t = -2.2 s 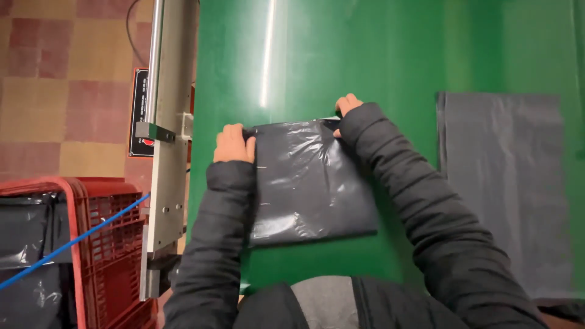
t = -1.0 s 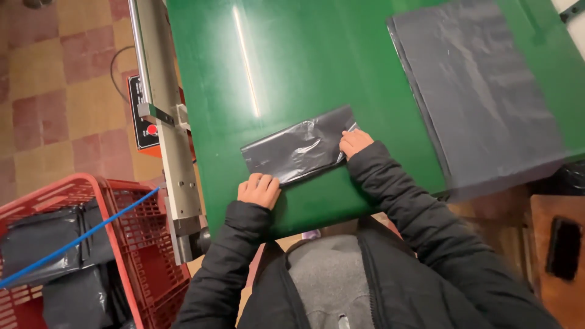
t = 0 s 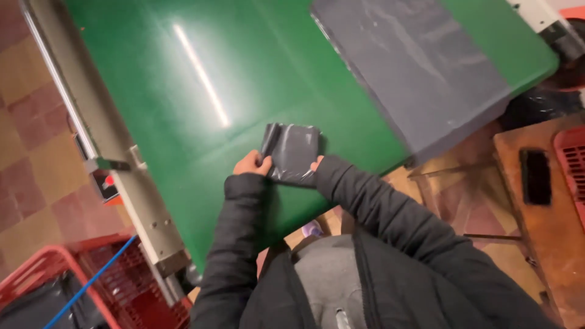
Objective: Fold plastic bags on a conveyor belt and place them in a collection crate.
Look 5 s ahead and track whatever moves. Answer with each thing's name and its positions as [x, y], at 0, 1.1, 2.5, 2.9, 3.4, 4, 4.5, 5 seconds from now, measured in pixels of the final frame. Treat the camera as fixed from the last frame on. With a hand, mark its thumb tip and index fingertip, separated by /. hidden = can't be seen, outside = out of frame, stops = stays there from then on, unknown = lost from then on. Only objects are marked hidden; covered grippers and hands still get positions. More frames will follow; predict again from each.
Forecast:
glossy black plastic bag: [292, 154] [275, 130] [275, 130] [275, 130] [275, 130] [275, 130] [300, 138] [259, 202]
dark gray plastic bag: [411, 59] [363, 55] [375, 56] [383, 56] [409, 63] [390, 57] [304, 121] [264, 174]
left hand: [270, 162]/[259, 167] [355, 71]/[357, 68] [329, 81]/[310, 76] [363, 102]/[361, 98] [387, 57]/[378, 66] [370, 73]/[364, 73] [286, 125]/[269, 121] [254, 188]/[247, 188]
right hand: [314, 181]/[317, 178] [477, 24]/[473, 30] [427, 47]/[423, 42] [403, 94]/[385, 83] [431, 75]/[422, 67] [397, 58]/[389, 45] [324, 121]/[321, 95] [276, 143]/[256, 133]

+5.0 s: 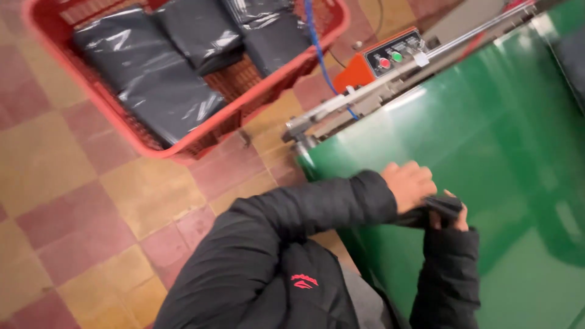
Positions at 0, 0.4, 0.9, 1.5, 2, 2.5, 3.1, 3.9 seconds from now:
glossy black plastic bag: [428, 215] [193, 92] [176, 106] [139, 81] [139, 81] [139, 81] [139, 81] hidden
dark gray plastic bag: [431, 210] [196, 88] [177, 104] [140, 80] [140, 80] [140, 80] [140, 80] hidden
glossy black plastic bag: hidden hidden hidden [454, 139] [454, 139] [421, 187] [424, 198] [395, 201]
left hand: [423, 200]/[425, 193] [120, 121]/[93, 107] [126, 116]/[117, 105] [150, 129]/[159, 93] [186, 99]/[183, 60] [320, 206]/[346, 203] [330, 214]/[352, 201] [432, 150]/[431, 142]
right hand: [431, 211]/[447, 194] [225, 74]/[222, 48] [195, 99]/[216, 79] [175, 127]/[191, 109] [225, 137]/[241, 99] [336, 257]/[367, 249] [359, 262]/[366, 255] [451, 222]/[459, 224]

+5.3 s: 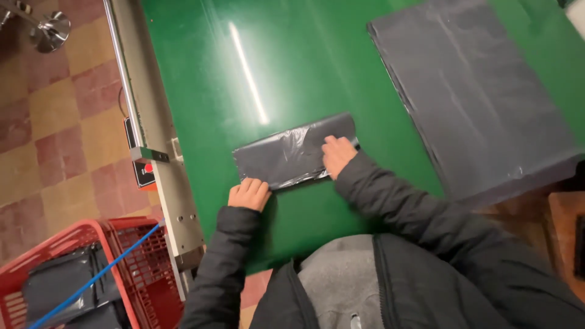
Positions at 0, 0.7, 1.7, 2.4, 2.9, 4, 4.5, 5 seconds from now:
glossy black plastic bag: [294, 154] [312, 153] [291, 166] [291, 166] [291, 166] [291, 166] [291, 166] [299, 180]
dark gray plastic bag: [471, 96] [471, 96] [416, 86] [408, 75] [410, 92] [446, 126] [470, 119] [296, 177]
left hand: [268, 191]/[265, 186] [288, 154]/[278, 159] [422, 156]/[422, 150] [351, 52]/[337, 50] [331, 80]/[359, 77] [420, 115]/[413, 120] [441, 132]/[429, 127] [275, 178]/[264, 177]
right hand: [326, 164]/[324, 158] [333, 188]/[333, 187] [549, 123]/[541, 111] [428, 20]/[432, 1] [458, 44]/[457, 37] [469, 141]/[458, 133] [469, 122]/[466, 109] [313, 176]/[307, 155]

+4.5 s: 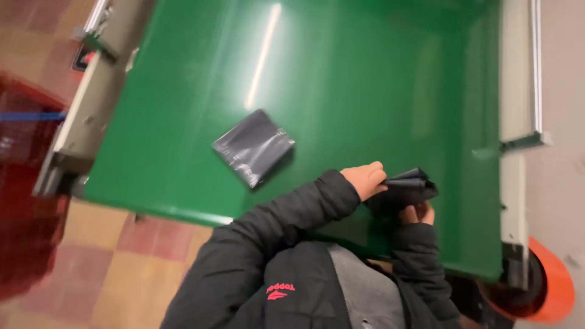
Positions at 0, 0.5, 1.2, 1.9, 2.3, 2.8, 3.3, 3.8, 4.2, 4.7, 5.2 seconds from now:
glossy black plastic bag: [254, 148] [247, 149] [221, 175] outside outside outside hidden hidden hidden hidden hidden
dark gray plastic bag: [402, 190] [249, 144] [223, 168] outside outside outside hidden hidden hidden hidden hidden
glossy black plastic bag: hidden hidden hidden hidden hidden outside outside outside [249, 138] [249, 147] [251, 153]
left hand: [379, 181]/[372, 173] [228, 132]/[218, 126] [194, 165]/[190, 154] outside outside outside [176, 251]/[174, 241] [264, 213]/[258, 178] [251, 233]/[256, 202] [236, 238]/[247, 229] [191, 227]/[195, 218]
right hand: [400, 197]/[403, 187] [260, 154]/[267, 136] [233, 155]/[232, 126] outside outside [5, 228]/outside [235, 255]/[232, 251] [293, 240]/[297, 229] [293, 204]/[290, 204] [284, 215]/[300, 208] [264, 260]/[275, 228]

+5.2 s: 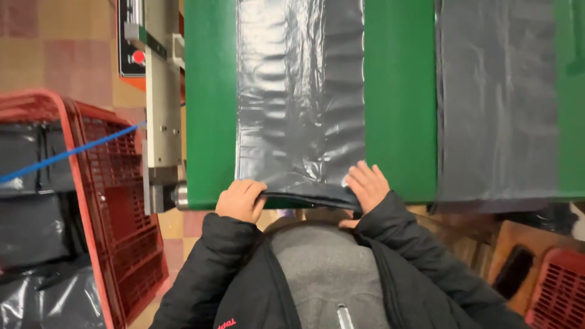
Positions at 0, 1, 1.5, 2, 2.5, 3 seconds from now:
glossy black plastic bag: [301, 96] [294, 81] [291, 83] [319, 115] [336, 117] [338, 129]
left hand: [262, 195]/[263, 186] [231, 31]/[223, 25] [283, 76]/[295, 69] [257, 113]/[254, 98] [291, 149]/[292, 144] [315, 115]/[313, 131]
right hand: [345, 211]/[350, 175] [325, 27]/outside [330, 30]/[325, 18] [366, 134]/[365, 133] [366, 139]/[365, 134] [342, 156]/[340, 146]

